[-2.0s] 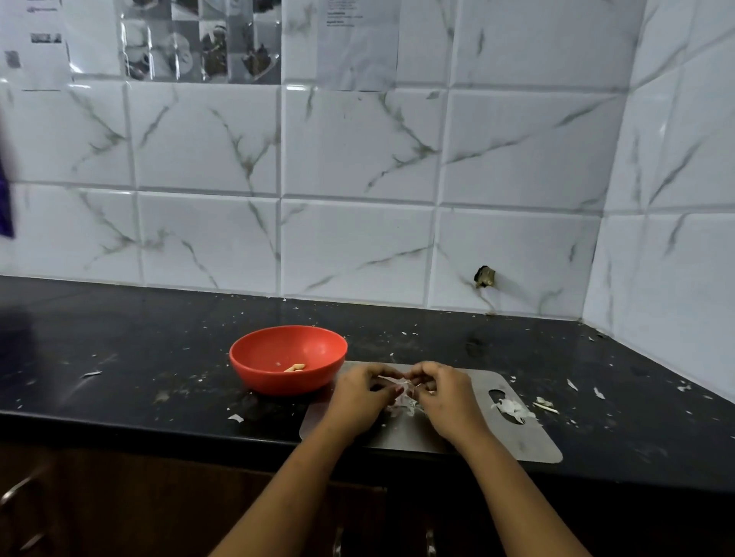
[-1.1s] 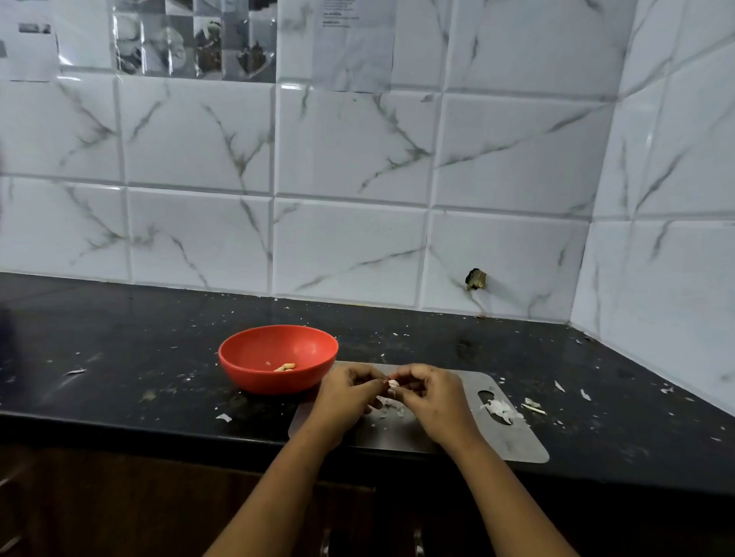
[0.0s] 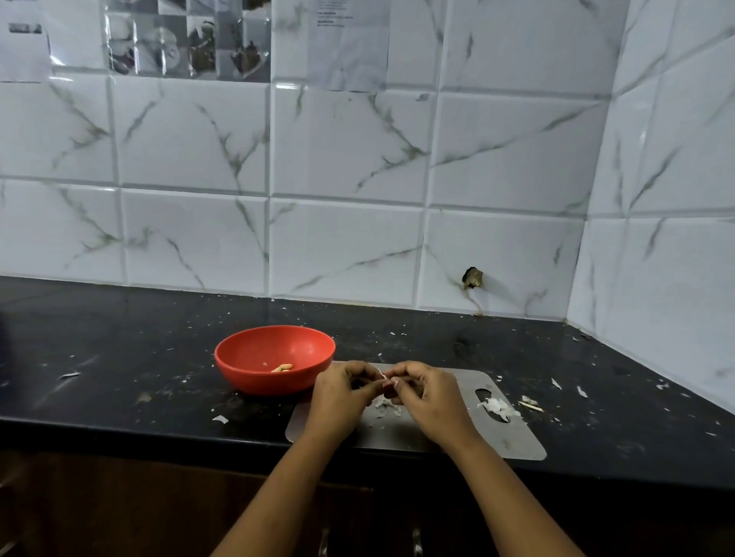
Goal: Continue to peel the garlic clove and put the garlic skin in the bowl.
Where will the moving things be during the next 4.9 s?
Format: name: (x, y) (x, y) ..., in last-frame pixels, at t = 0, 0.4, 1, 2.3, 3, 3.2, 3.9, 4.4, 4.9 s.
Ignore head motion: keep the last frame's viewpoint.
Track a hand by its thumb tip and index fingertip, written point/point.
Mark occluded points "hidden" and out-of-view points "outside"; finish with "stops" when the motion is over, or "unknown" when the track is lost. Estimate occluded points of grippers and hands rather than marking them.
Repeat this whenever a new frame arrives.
right hand: (394, 380)/(381, 374) (390, 381)/(397, 373) (392, 379)/(401, 364) (400, 374)/(412, 363) (403, 375)/(416, 363) (403, 374)/(413, 361) (387, 386)/(408, 364) (394, 389)/(404, 368) (390, 385)/(408, 362)

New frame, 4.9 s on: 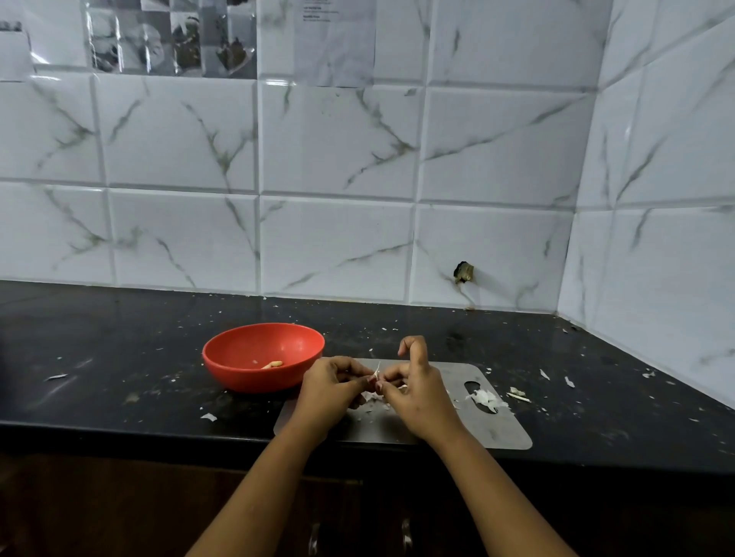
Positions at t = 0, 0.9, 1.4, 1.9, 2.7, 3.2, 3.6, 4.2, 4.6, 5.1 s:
small garlic clove: (377, 377) (378, 379) (380, 378) (380, 378) (375, 374) (381, 376) (381, 375) (360, 375) (362, 375) hidden
left hand: (371, 381)/(373, 379) (369, 381)/(373, 380) (379, 385)/(381, 379) (371, 381)/(377, 382) (368, 380)/(368, 375) (375, 380)/(377, 377) (372, 372)/(376, 375) (358, 375)/(363, 371) (363, 375)/(358, 372) (274, 340)/(284, 336)
right hand: (378, 379)/(396, 356) (381, 383)/(399, 358) (382, 380)/(401, 357) (383, 378)/(401, 354) (376, 379)/(368, 368) (382, 378)/(390, 364) (381, 377)/(394, 362) (395, 368)/(378, 368) (367, 381)/(372, 383) (340, 377)/(331, 381)

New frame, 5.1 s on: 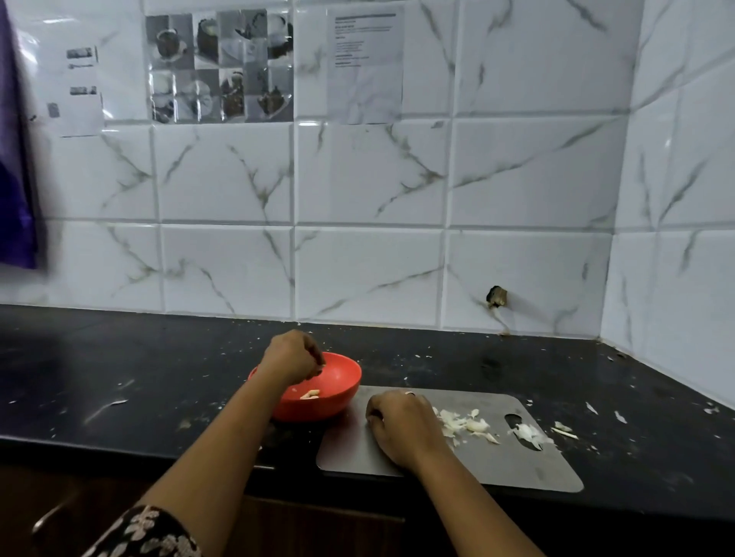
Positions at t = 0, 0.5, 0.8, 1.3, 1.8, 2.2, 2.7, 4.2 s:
pale garlic clove: hidden hidden hidden (476, 427) (472, 424) (465, 407) (435, 406) (426, 394)
left hand: (313, 370)/(323, 366) (316, 391)/(317, 386) (298, 366)/(318, 373) (387, 379)/(410, 374) (441, 427)/(442, 425) (426, 406)/(431, 410) (433, 408)/(435, 402) (422, 403)/(431, 399)
right hand: (378, 408)/(369, 412) (378, 404)/(372, 408) (381, 401)/(375, 408) (496, 420)/(477, 412) (477, 422)/(472, 418) (471, 398)/(464, 400) (431, 407)/(434, 396) (439, 412)/(438, 405)

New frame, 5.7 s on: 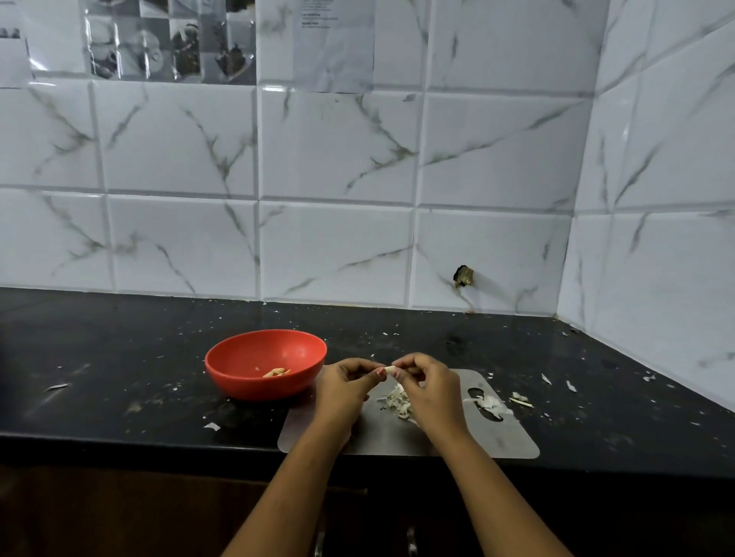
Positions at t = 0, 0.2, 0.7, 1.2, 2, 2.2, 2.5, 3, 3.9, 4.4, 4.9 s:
pale garlic clove: (390, 370) (392, 372) (389, 373) (390, 374) (390, 375) (385, 371) (376, 365) (392, 373) (394, 379) (392, 375) (383, 365)
right hand: (388, 368)/(390, 368) (390, 371)/(394, 367) (385, 380)/(397, 380) (386, 379)/(396, 379) (392, 375)/(397, 381) (388, 378)/(393, 383) (382, 390)/(389, 392) (397, 371)/(389, 376) (403, 375)/(400, 379) (400, 374)/(392, 382) (410, 379)/(408, 385)

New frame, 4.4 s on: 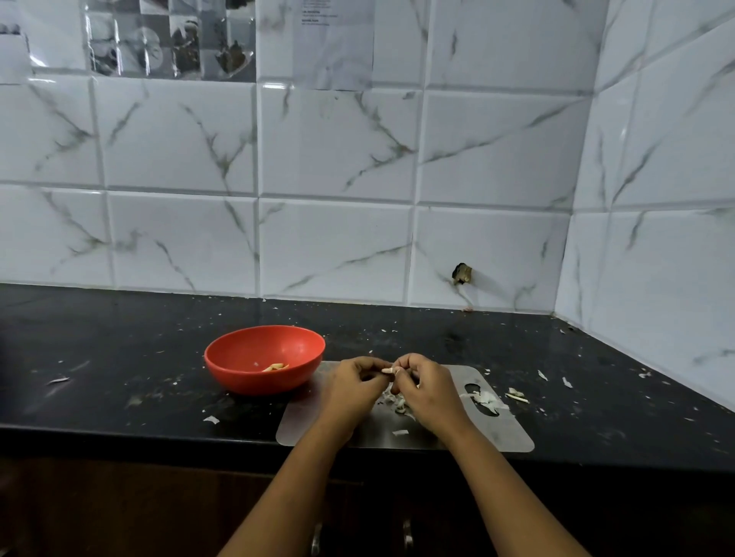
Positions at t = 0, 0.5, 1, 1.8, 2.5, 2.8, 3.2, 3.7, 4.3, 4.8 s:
left hand: (386, 376)/(397, 368) (382, 366)/(381, 357) (382, 366)/(382, 360) (382, 370)/(384, 375) (385, 373)/(388, 370) (385, 376)/(387, 372) (396, 379)/(396, 368) (387, 371)/(391, 365) (386, 373)/(389, 376) (381, 373)/(385, 374)
right hand: (397, 369)/(389, 376) (407, 374)/(405, 380) (405, 364)/(397, 364) (394, 372)/(391, 375) (394, 370)/(392, 368) (391, 368)/(394, 368) (395, 366)/(394, 362) (393, 367)/(391, 363) (394, 370)/(383, 364) (396, 368)/(395, 347)

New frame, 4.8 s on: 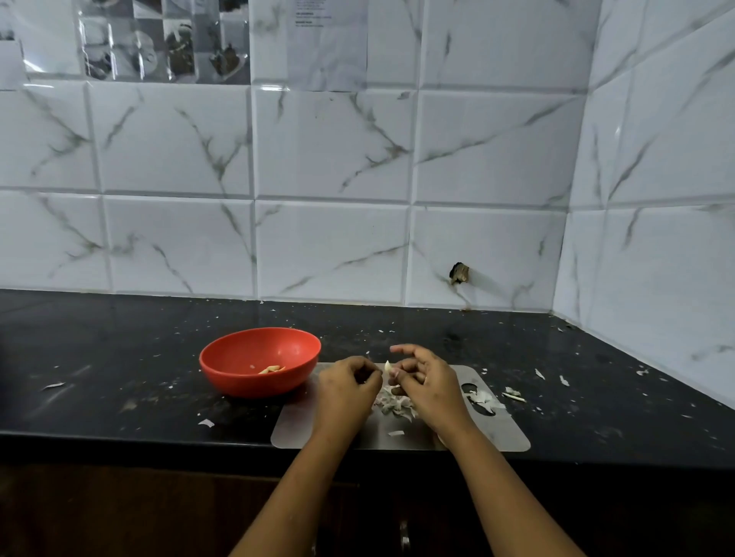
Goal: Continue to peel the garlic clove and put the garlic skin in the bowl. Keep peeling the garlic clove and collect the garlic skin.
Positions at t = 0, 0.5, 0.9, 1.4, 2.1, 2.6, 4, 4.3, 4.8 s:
pale garlic clove: (388, 369) (384, 370) (401, 359) (393, 371) (336, 333) hidden hidden hidden hidden
left hand: (377, 373)/(381, 375) (380, 374)/(388, 374) (377, 364)/(364, 390) (387, 371)/(396, 366) (336, 329)/(334, 333) (264, 356)/(259, 345) (387, 391)/(399, 380) (381, 391)/(396, 379) (381, 388)/(396, 380)
right hand: (392, 368)/(390, 348) (388, 374)/(381, 367) (405, 359)/(398, 353) (396, 366)/(398, 353) (415, 379)/(411, 365) (440, 373)/(429, 364) (439, 379)/(423, 373) (443, 373)/(420, 369) (442, 395)/(421, 397)

